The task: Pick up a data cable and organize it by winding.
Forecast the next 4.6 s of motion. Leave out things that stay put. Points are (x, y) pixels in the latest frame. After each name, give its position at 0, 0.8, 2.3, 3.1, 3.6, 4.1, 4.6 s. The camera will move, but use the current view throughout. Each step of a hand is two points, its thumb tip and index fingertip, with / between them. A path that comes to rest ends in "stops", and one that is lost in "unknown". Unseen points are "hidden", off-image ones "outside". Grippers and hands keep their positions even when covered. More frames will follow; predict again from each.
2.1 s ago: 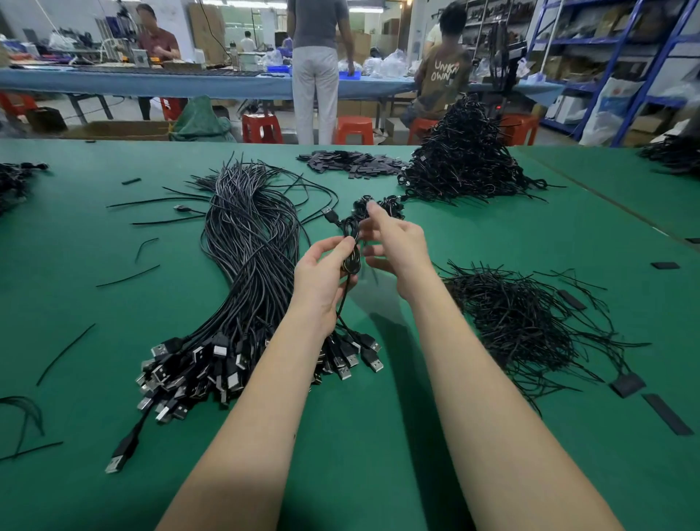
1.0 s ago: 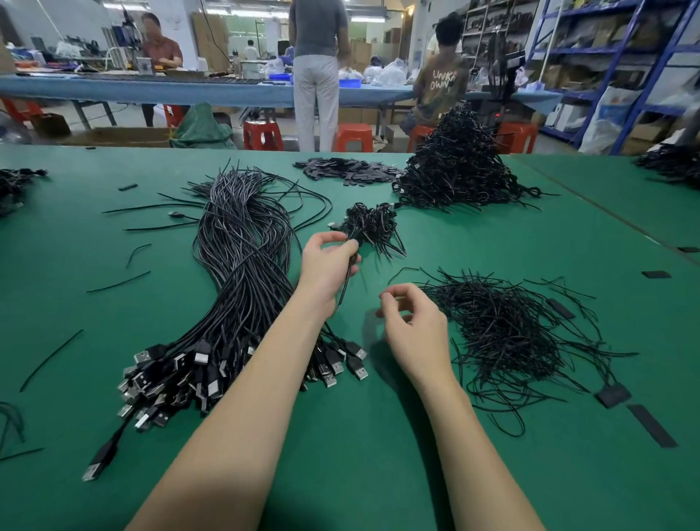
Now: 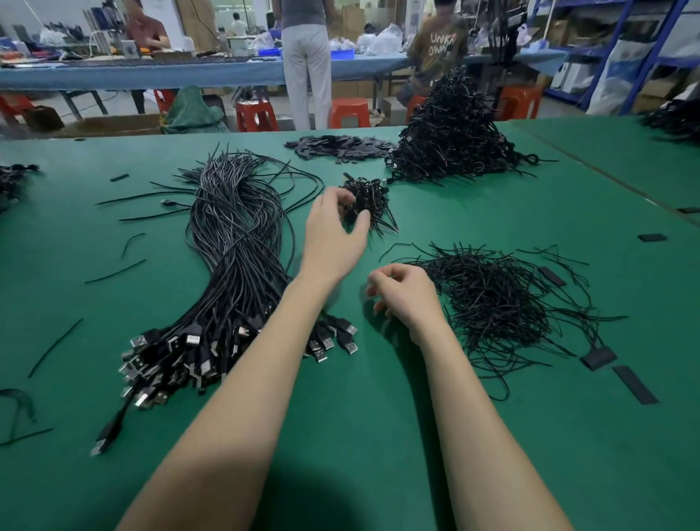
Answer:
black USB cable: hidden (345, 335) (346, 281) (381, 271) (339, 256) (367, 251) (324, 252)
left hand: (364, 211)/(355, 202) (371, 250)/(378, 266) (309, 209)/(313, 228) (368, 228)/(358, 269) (309, 202)/(356, 203) (361, 234)/(383, 266) (315, 204)/(349, 210)
right hand: (374, 280)/(366, 286) (343, 333)/(351, 321) (348, 270)/(348, 278) (390, 235)/(400, 238) (353, 315)/(352, 306) (396, 230)/(400, 215) (365, 288)/(365, 274)

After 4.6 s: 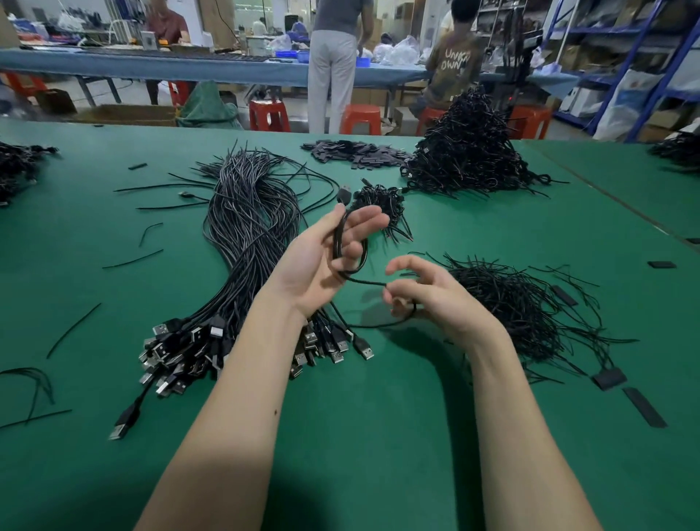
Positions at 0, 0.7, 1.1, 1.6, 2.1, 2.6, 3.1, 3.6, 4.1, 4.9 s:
black USB cable: (348, 254) (355, 249) (371, 264) (386, 241) (397, 250) (396, 258) (375, 251) (379, 258) (371, 249) (374, 271)
black twist tie: hidden hidden hidden hidden hidden hidden (423, 293) (376, 259) stops
left hand: (343, 207)/(379, 215) (339, 216)/(364, 228) (372, 223)/(369, 249) (384, 247)/(384, 261) (387, 263)/(390, 263) (387, 263)/(387, 266) (362, 259)/(364, 260) (372, 261)/(372, 265) (365, 241)/(362, 255) (380, 269)/(370, 264)
right hand: (384, 292)/(385, 279) (379, 298)/(369, 298) (383, 256)/(384, 252) (398, 238)/(392, 238) (388, 240)/(388, 244) (409, 240)/(404, 254) (429, 291)/(431, 294) (384, 263)/(384, 268) (386, 264)/(381, 259) (386, 259)/(394, 248)

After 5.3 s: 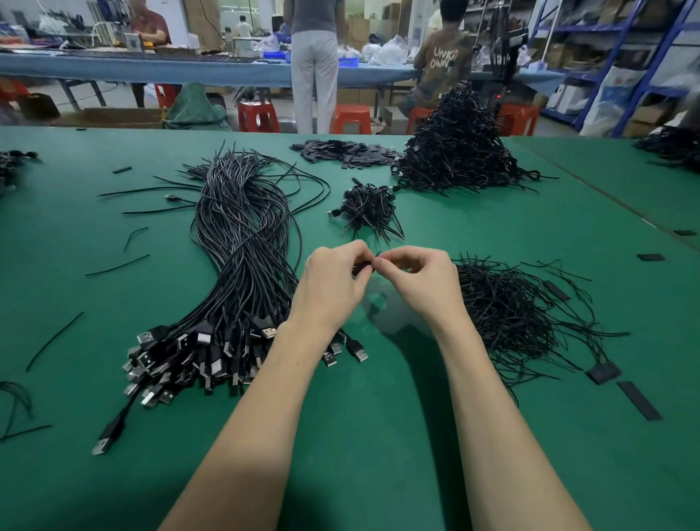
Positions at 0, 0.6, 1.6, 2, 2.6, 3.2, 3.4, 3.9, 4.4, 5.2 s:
black USB cable: (361, 268) (363, 275) (356, 259) (360, 260) (358, 257) (355, 256) (354, 256) (352, 254) (364, 253) (387, 213)
left hand: (370, 265)/(372, 260) (379, 259)/(378, 258) (365, 252)/(358, 245) (369, 256)/(362, 247) (367, 253)/(360, 246) (364, 251)/(357, 244) (363, 250)/(357, 243) (358, 247)/(354, 243) (366, 255)/(364, 241) (398, 230)/(396, 224)
right hand: (375, 258)/(376, 263) (379, 259)/(382, 261) (366, 261)/(371, 251) (370, 266)/(373, 265) (370, 258)/(370, 262) (371, 258)/(371, 262) (368, 259)/(366, 262) (373, 255)/(372, 251) (378, 250)/(373, 256) (404, 255)/(395, 255)

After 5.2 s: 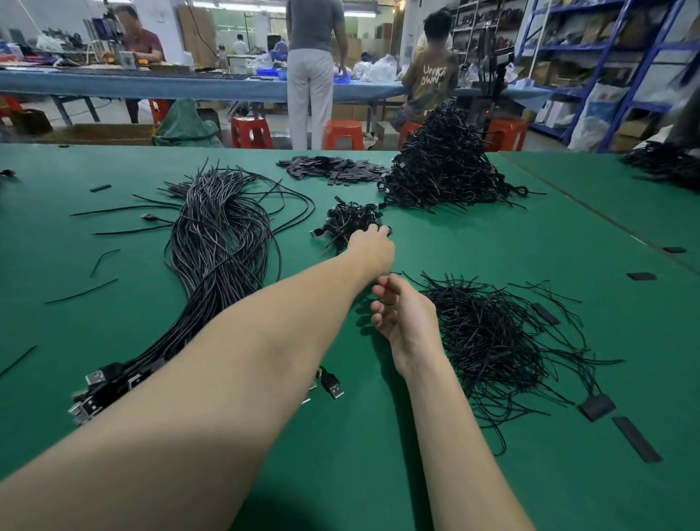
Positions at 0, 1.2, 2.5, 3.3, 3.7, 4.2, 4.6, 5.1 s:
black USB cable: hidden hidden (355, 306) (380, 301) (333, 290) (384, 295) (321, 277) (358, 279)
left hand: (380, 250)/(379, 243) (337, 269)/(346, 291) (345, 240)/(359, 257) (361, 258)/(379, 299) (311, 236)/(350, 234) (355, 265)/(371, 289) (313, 231)/(344, 236) (351, 264)/(358, 303)
right hand: (383, 279)/(373, 280) (335, 321)/(332, 332) (372, 255)/(327, 287) (399, 254)/(399, 253) (349, 338)/(350, 325) (381, 254)/(383, 256) (339, 326)/(341, 329) (367, 277)/(354, 269)

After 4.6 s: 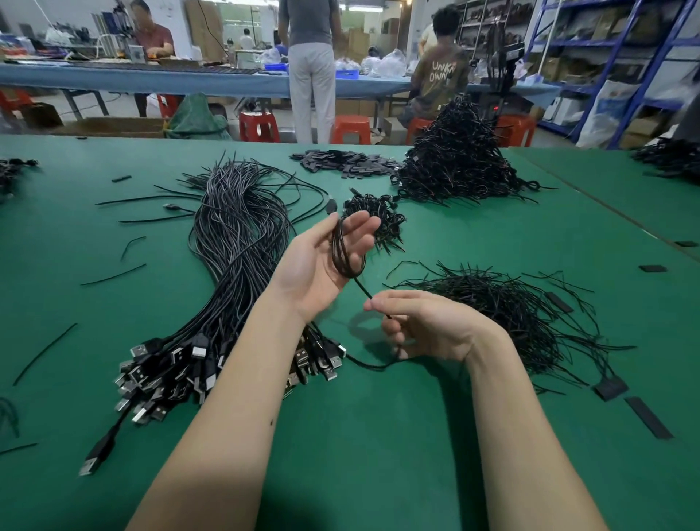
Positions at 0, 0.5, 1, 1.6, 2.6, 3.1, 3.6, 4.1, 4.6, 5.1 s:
black USB cable: (348, 261) (382, 264) (362, 273) (384, 248) (374, 250) (367, 248) (378, 251) (376, 251) (378, 267) (388, 297)
black twist tie: hidden hidden hidden hidden hidden (406, 292) (377, 257) (372, 255) (390, 267) (393, 273)
left hand: (341, 217)/(374, 220) (375, 250)/(381, 287) (354, 232)/(344, 250) (379, 249)/(388, 257) (360, 248)/(362, 256) (351, 246)/(353, 255) (372, 257)/(373, 257) (363, 244)/(364, 257) (380, 253)/(370, 261) (389, 286)/(380, 293)
right hand: (365, 308)/(366, 311) (390, 262)/(379, 253) (380, 254)/(373, 254) (391, 254)/(390, 248) (411, 264)/(406, 267) (410, 286)/(410, 295) (385, 256)/(381, 259) (378, 260)/(377, 259) (393, 274)/(408, 267) (388, 290)/(398, 270)

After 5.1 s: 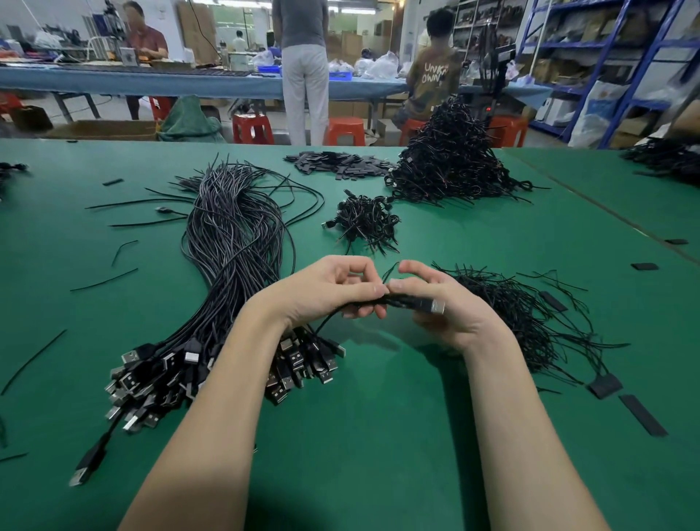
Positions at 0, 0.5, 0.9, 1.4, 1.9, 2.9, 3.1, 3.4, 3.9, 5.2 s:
black USB cable: (383, 299) (361, 272) (363, 265) (363, 264) (356, 262) (359, 264) (362, 266) (359, 266) (359, 269) (338, 232)
black twist tie: (388, 275) (374, 261) (378, 256) (371, 255) (370, 251) (374, 257) (373, 258) (373, 259) (372, 263) hidden
left hand: (384, 288)/(375, 295) (369, 268)/(372, 265) (376, 264)/(381, 259) (370, 249)/(362, 246) (365, 248)/(360, 246) (365, 252)/(361, 248) (369, 252)/(366, 248) (365, 252)/(362, 248) (365, 258)/(364, 253) (336, 220)/(330, 227)
right hand: (383, 292)/(393, 272) (376, 267)/(383, 266) (380, 259)/(385, 256) (374, 256)/(379, 256) (394, 260)/(389, 242) (374, 267)/(377, 254) (379, 257)/(379, 269) (373, 264)/(381, 255) (373, 268)/(373, 272) (368, 280)/(364, 290)

